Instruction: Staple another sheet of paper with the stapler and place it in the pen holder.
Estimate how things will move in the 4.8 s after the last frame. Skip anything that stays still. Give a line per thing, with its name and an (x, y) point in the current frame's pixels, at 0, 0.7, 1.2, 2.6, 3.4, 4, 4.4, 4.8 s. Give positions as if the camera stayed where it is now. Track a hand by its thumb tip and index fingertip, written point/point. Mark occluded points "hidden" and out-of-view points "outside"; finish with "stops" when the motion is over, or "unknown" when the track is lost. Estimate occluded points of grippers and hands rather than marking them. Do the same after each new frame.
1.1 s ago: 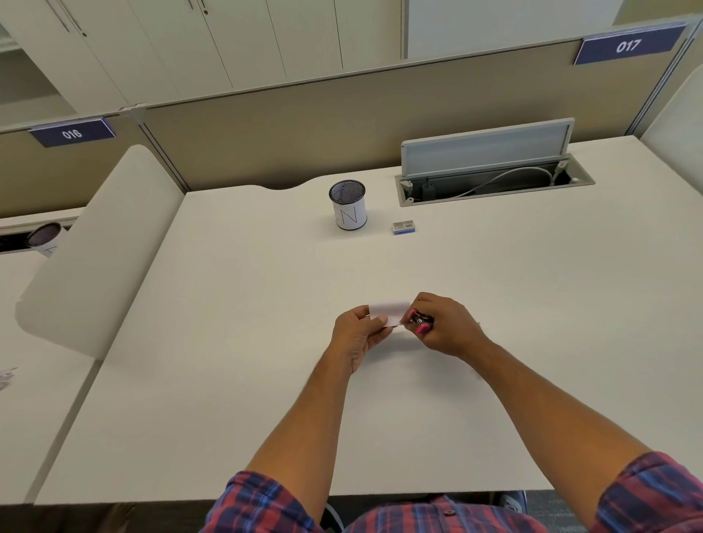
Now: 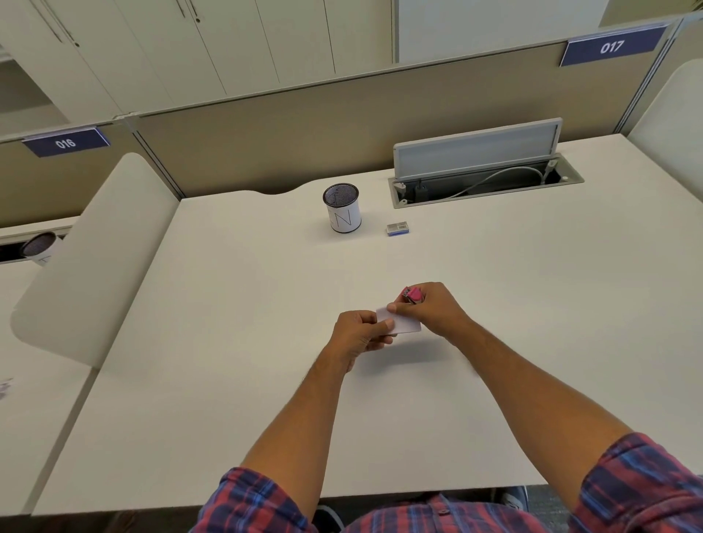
small folded white paper: (399, 321) (372, 293) (379, 292) (394, 296) (380, 300) (392, 304) (385, 299) (369, 254)
pink and metal stapler: (415, 296) (412, 318) (401, 314) (408, 328) (420, 309) (435, 292) (427, 298) (409, 253)
left hand: (393, 323)/(389, 326) (370, 304)/(370, 309) (378, 303)/(376, 309) (399, 301)/(400, 305) (388, 322)/(390, 320) (370, 302)/(375, 309) (369, 304)/(372, 306) (360, 270)/(363, 270)
right hand: (389, 306)/(398, 312) (407, 288)/(393, 300) (392, 304)/(388, 307) (393, 303)/(397, 321) (393, 292)/(393, 303) (404, 294)/(410, 299) (399, 300)/(403, 309) (383, 254)/(389, 261)

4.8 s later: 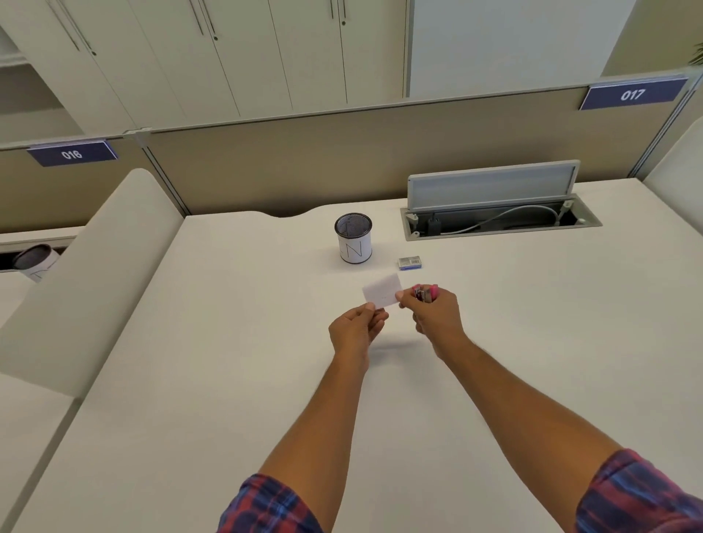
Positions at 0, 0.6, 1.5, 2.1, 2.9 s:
small folded white paper: (382, 291) (363, 219) (355, 227) (360, 231) (360, 231)
pink and metal stapler: (426, 295) (391, 212) (380, 229) (410, 320) (424, 411)
left hand: (372, 308)/(375, 308) (348, 238)/(341, 225) (367, 235)/(365, 229) (410, 318)/(408, 311) (408, 392)/(409, 405)
right hand: (399, 294)/(404, 301) (373, 217)/(381, 224) (383, 209)/(374, 236) (423, 318)/(411, 332) (435, 390)/(437, 411)

